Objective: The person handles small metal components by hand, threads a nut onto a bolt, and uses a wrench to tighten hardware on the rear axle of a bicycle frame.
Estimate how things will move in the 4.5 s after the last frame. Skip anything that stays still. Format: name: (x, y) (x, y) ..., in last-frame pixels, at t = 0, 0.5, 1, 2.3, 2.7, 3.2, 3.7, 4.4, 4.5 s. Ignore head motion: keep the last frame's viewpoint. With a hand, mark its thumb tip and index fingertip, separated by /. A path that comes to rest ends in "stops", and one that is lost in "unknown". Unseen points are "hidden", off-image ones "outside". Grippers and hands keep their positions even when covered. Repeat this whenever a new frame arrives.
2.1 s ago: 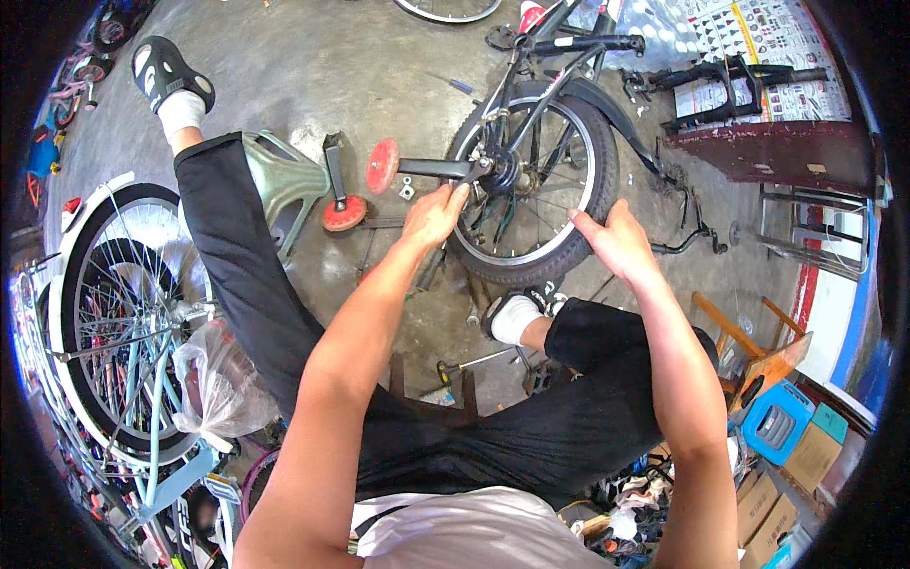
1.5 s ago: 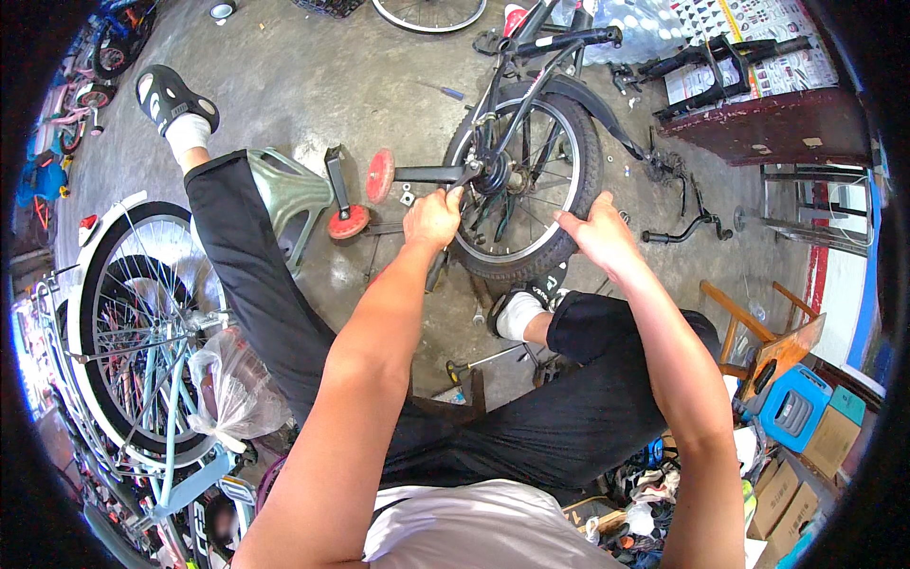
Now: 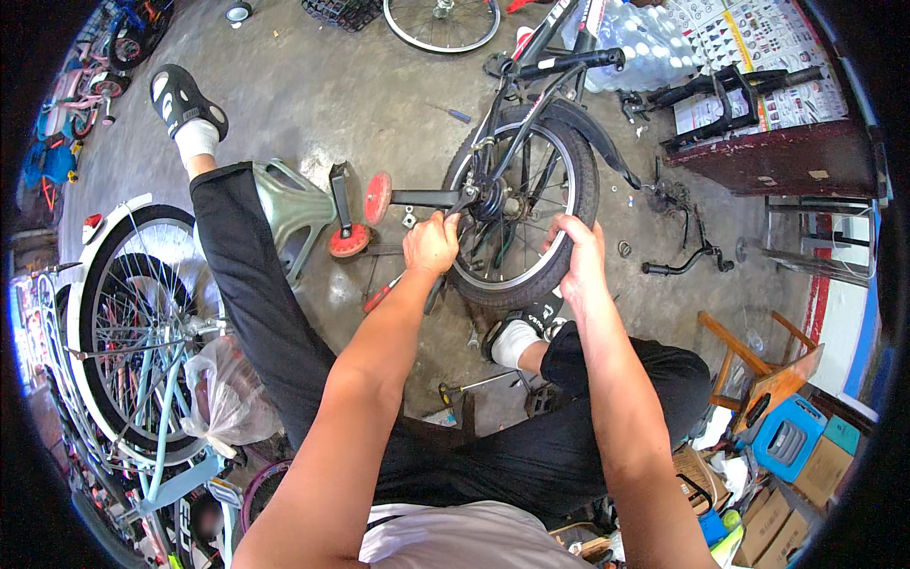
black child's bicycle frame with rear wheel: (532, 145) (539, 136) (532, 130) (516, 118) (504, 116) stops
red training wheel with black bracket: (397, 198) (408, 194) (403, 193) (387, 187) (373, 188) (366, 189) (366, 187) (382, 188) (378, 187)
metal wrench: (454, 212) (463, 202) (456, 206) (425, 206) (421, 197) (420, 189) (427, 181) (441, 205) (435, 202)
left hand: (455, 215)/(440, 227) (462, 205)/(449, 223) (458, 208)/(447, 221) (428, 219)/(417, 220) (420, 189)/(417, 207) (421, 179)/(411, 195) (434, 181)/(416, 186) (443, 223)/(428, 206) (437, 236)/(426, 202)
right hand: (560, 215)/(565, 215) (551, 223)/(566, 212) (537, 230)/(556, 215) (503, 204)/(523, 189) (511, 205)/(527, 193) (515, 206)/(529, 194) (523, 208)/(536, 196) (512, 207)/(529, 193) (510, 207)/(527, 194)

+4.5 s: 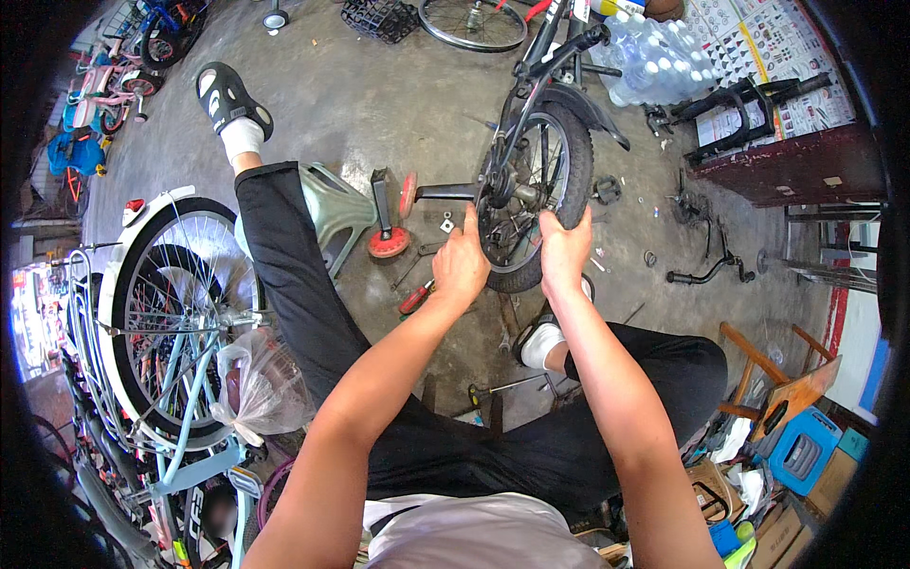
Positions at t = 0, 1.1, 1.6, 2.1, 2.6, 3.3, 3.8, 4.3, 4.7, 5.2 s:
red training wheel with black bracket: (422, 192) (453, 190) (418, 189) (428, 187) (424, 187) (428, 185) (427, 186) (422, 184) (428, 185) (431, 186)
metal wrench: (473, 209) (475, 168) (466, 191) (474, 235) (484, 119) (451, 192) (497, 146) (458, 157) (482, 174) (485, 164)
left hand: (475, 241)/(465, 209) (479, 143)/(476, 157) (480, 177)/(474, 164) (486, 225)/(477, 203) (491, 136)/(475, 133) (465, 185)/(458, 176) (501, 138)/(478, 150) (460, 163)/(459, 161) (478, 182)/(473, 174) (484, 172)/(470, 182)

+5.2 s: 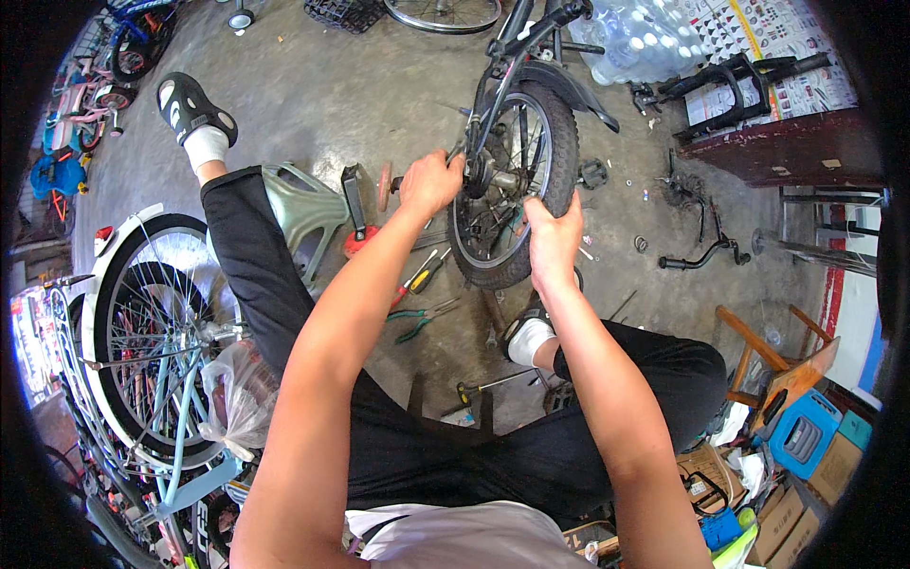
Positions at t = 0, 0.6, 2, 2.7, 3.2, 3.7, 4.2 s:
black child's bicycle frame with rear wheel: (520, 114) (520, 111) (538, 80) (540, 81) (537, 77) (529, 100) (522, 96)
metal wrench: (454, 154) (448, 157) (420, 151) (425, 149) (434, 150) (445, 151) (443, 147)
left hand: (453, 162)/(439, 173) (455, 162)/(439, 163) (426, 153)/(413, 160) (427, 157)/(417, 156) (441, 159)/(430, 165) (443, 153)/(434, 162) (448, 152)/(432, 160)
right hand: (525, 199)/(538, 188) (524, 197)/(538, 188) (499, 191)/(532, 176) (502, 194)/(531, 179) (508, 196)/(529, 181) (521, 194)/(536, 181) (520, 187)/(536, 175)

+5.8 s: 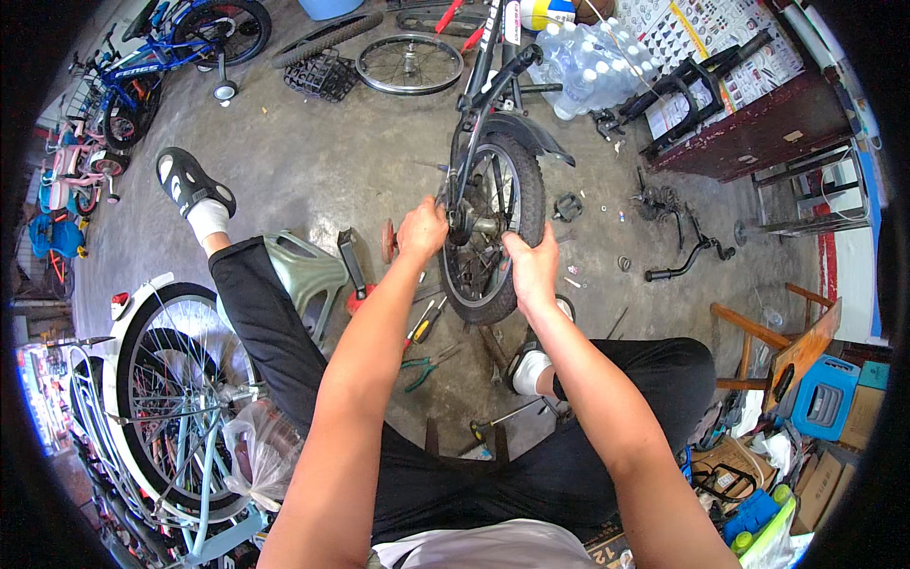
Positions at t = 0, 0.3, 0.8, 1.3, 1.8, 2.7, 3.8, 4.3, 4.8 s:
red training wheel with black bracket: (391, 240) (397, 240) (383, 240) (389, 240) (380, 239) (410, 233) (395, 239) (403, 235) (362, 236)
metal wrench: (439, 201) (436, 198) (420, 195) (430, 192) (419, 199) (414, 225) (412, 295) (406, 307) (406, 307)
left hand: (442, 205)/(431, 209) (440, 199)/(430, 209) (432, 199)/(427, 212) (439, 199)/(433, 213) (436, 206)/(427, 213) (417, 233)/(406, 234) (420, 294)/(406, 283) (422, 225)/(430, 228) (383, 253)/(385, 253)
right hand: (508, 234)/(519, 223) (505, 237)/(516, 225) (497, 234)/(510, 220) (503, 235)/(514, 223) (501, 236)/(512, 226) (505, 236)/(517, 225) (507, 232)/(519, 224) (517, 234)/(524, 227) (529, 234)/(535, 231)

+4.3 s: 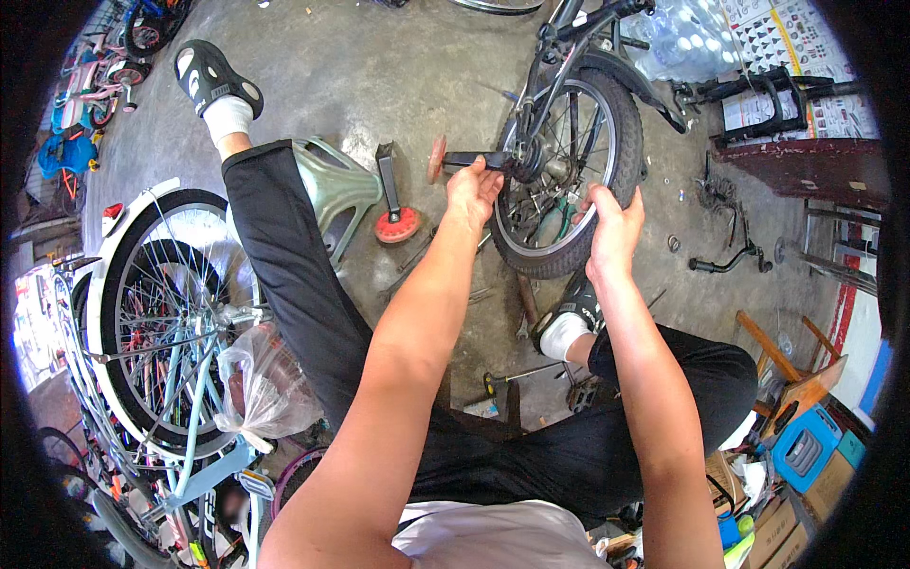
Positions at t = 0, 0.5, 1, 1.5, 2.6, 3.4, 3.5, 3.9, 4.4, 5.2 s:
red training wheel with black bracket: (452, 159) (409, 151) (430, 164) (436, 167) (470, 202) (479, 328) (484, 329) (536, 354) (534, 373) (381, 299)
left hand: (476, 152)/(484, 156) (430, 174)/(433, 176) (447, 191)/(450, 193) (452, 202)/(448, 205) (446, 264)/(453, 235) (455, 357)/(459, 333) (458, 361)/(461, 336) (464, 403)/(468, 381) (439, 433)/(439, 419) (375, 388)/(336, 354)
right hand: (596, 186)/(603, 180) (607, 189)/(611, 187) (618, 196)/(621, 190) (604, 218)/(606, 208) (569, 190)/(564, 174) (559, 332)/(547, 274) (560, 331)/(547, 272) (611, 308)/(528, 234) (619, 307)/(552, 261) (536, 373)/(548, 343)

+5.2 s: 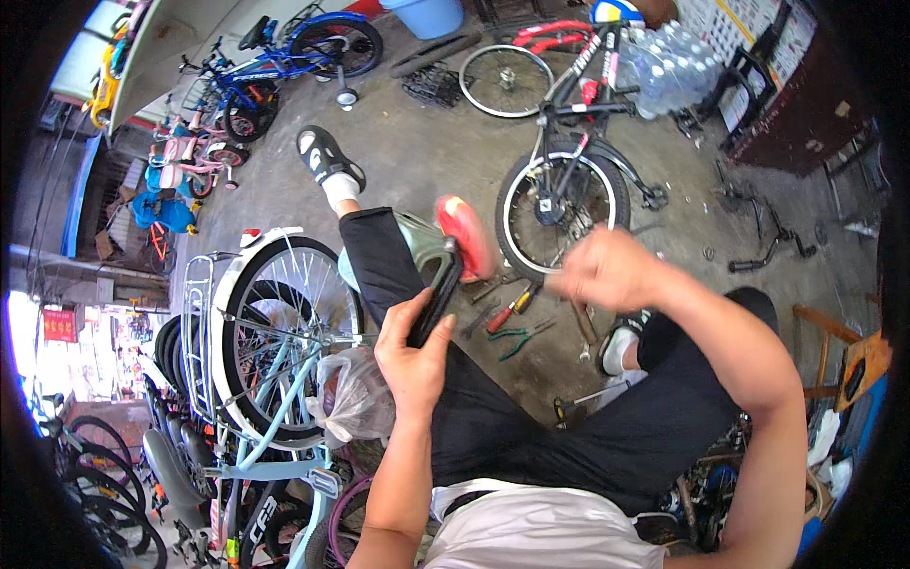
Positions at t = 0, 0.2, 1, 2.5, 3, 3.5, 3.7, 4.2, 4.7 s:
red training wheel with black bracket: (456, 253) (447, 243) (523, 274) (529, 267) (497, 251) (475, 217) (508, 231) (558, 240) (568, 218)
left hand: (451, 318)/(427, 289) (440, 308)/(428, 284) (507, 329)/(516, 312) (529, 297)/(521, 270) (502, 268)/(499, 254) (479, 234)/(478, 224) (514, 254)/(508, 235) (538, 265)/(525, 233) (552, 236)/(538, 208)
right hand: (552, 289)/(568, 285) (563, 297)/(590, 293) (540, 249)/(529, 225) (553, 238)/(539, 203) (579, 180)/(572, 192) (569, 201)/(572, 235) (561, 247)/(542, 233) (536, 280)/(531, 245) (554, 249)/(545, 232)

